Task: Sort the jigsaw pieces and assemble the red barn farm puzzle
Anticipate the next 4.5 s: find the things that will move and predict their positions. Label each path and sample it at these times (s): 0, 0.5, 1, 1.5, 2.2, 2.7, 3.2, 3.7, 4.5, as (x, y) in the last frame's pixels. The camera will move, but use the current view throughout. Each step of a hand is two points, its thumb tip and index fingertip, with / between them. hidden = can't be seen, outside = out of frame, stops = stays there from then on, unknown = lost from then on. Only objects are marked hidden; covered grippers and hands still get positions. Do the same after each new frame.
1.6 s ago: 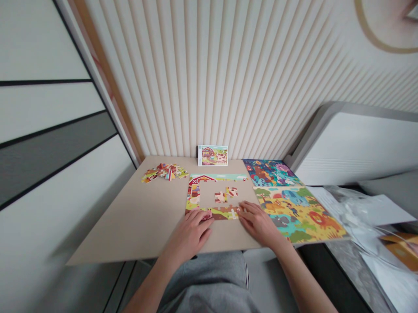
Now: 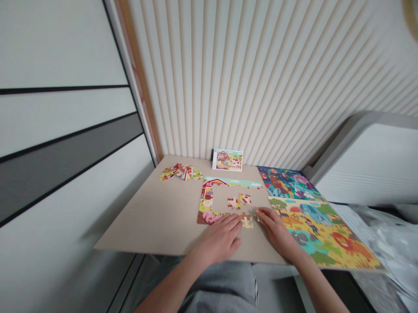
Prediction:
brown and white fence corner puzzle piece: (258, 215) (260, 201) (261, 201) stops
red puzzle piece with white stripe: (186, 174) (186, 174) hidden hidden hidden (166, 193) stops
left hand: (243, 241)/(246, 224) (241, 241)/(246, 223) (192, 178)/(197, 172) (184, 180)/(183, 185) (191, 182)/(193, 184) (181, 184)/(183, 176) (178, 186)/(180, 175) (179, 173)/(176, 166) (174, 177)/(175, 172)
right hand: (265, 221)/(254, 212) (261, 208)/(257, 200) (262, 216)/(256, 209) stops

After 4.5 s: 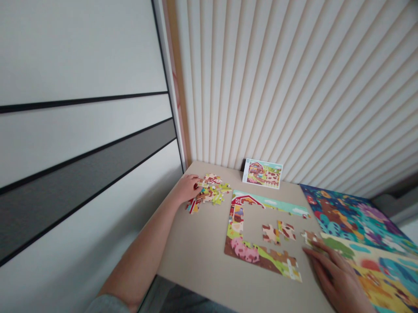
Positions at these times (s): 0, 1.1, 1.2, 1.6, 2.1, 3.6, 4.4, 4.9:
brown and white fence corner puzzle piece: (311, 237) (311, 237) (311, 237) (311, 237) (311, 237) (327, 271) (318, 266) (318, 266)
brown and white fence edge puzzle piece: hidden (265, 260) (268, 259) (309, 268) (308, 268) (299, 261) stops
left hand: (202, 187)/(203, 182) (266, 248)/(273, 243) (267, 252)/(276, 243) (262, 269)/(282, 273) (263, 267)/(279, 267) (241, 222)/(245, 217) (239, 218)/(242, 213) (236, 211)/(239, 198)
right hand: (315, 264)/(306, 251) (274, 274)/(271, 253) (282, 269)/(277, 251) (319, 268)/(313, 254) (309, 265)/(311, 265) (345, 293)/(324, 280) (309, 249)/(300, 239) (296, 220)/(291, 213)

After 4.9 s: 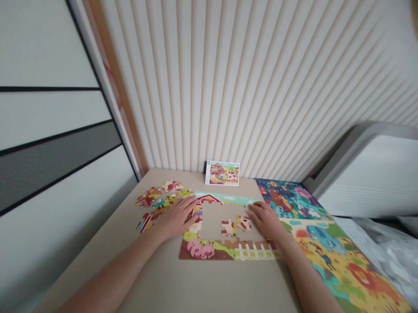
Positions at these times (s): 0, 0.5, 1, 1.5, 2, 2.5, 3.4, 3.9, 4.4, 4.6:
cow puzzle piece with yellow-green patches: (244, 223) (244, 223) (244, 223) (244, 223) (244, 218) (254, 210) (250, 213) (254, 215) stops
left hand: (197, 217)/(200, 203) (194, 215)/(196, 201) (195, 214)/(197, 206) (195, 214)/(201, 206) (202, 230)/(209, 226) (202, 231)/(209, 227) (202, 231)/(210, 227) (206, 271)/(214, 269) (203, 296)/(198, 292) (206, 285)/(201, 282)
right hand: (251, 212)/(248, 206) (247, 206)/(243, 201) (252, 219)/(247, 209) (251, 230)/(247, 218) (249, 217)/(249, 215) (260, 205)/(256, 205) (252, 216)/(253, 209) (259, 210)/(254, 205) (257, 210)/(254, 206) (259, 214)/(254, 206)

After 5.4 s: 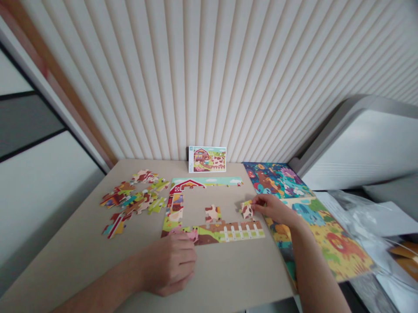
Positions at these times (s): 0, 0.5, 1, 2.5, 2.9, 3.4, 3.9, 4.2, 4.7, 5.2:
cow puzzle piece with yellow-green patches: (247, 210) (239, 207) (236, 196) stops
cream and brown cow puzzle piece: (213, 214) (213, 214) (213, 214) (255, 210) (251, 213) (247, 203) (245, 207) (246, 208) (248, 203) (252, 208)
right hand: (253, 207)/(253, 210) (242, 205)/(240, 198) (237, 204)/(230, 198) (256, 202)/(249, 200) (250, 205)/(244, 202) (252, 206)/(245, 192) (251, 207)/(252, 208) (250, 210)/(245, 198) (251, 199)/(250, 196) (251, 202)/(247, 202)

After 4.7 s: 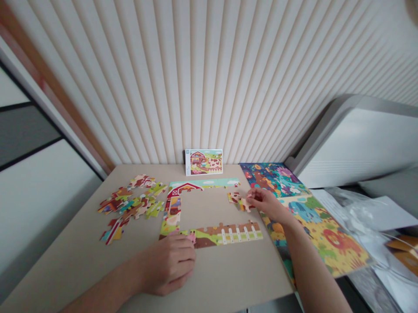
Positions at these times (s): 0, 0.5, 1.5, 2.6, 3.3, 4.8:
cow puzzle piece with yellow-green patches: (234, 197) (234, 197) (234, 197) (234, 197) (234, 197) (244, 192)
cream and brown cow puzzle piece: (245, 203) (248, 208) (245, 211) (247, 215) stops
left hand: (190, 272)/(190, 274) (190, 273)/(190, 273) (190, 272)/(191, 273) (190, 271)/(193, 273) (190, 270)/(193, 271) (193, 262)/(198, 262)
right hand: (247, 199)/(247, 196) (247, 202)/(243, 202) (248, 208)/(246, 207) (253, 217)/(248, 211) (253, 206)/(250, 207) (247, 193)/(246, 185)

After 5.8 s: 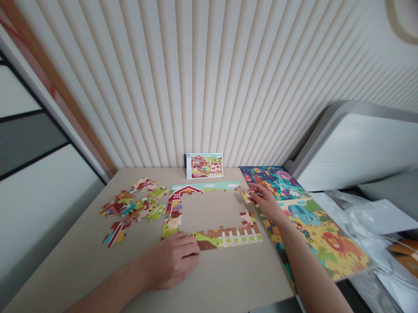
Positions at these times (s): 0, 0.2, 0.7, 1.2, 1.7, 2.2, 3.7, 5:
right hand: (250, 192)/(248, 186) (250, 191)/(248, 186) (250, 191)/(247, 184) (249, 193)/(247, 192) (248, 195)/(247, 197) (249, 195)/(248, 182) (249, 191)/(246, 185) (249, 192)/(246, 191)

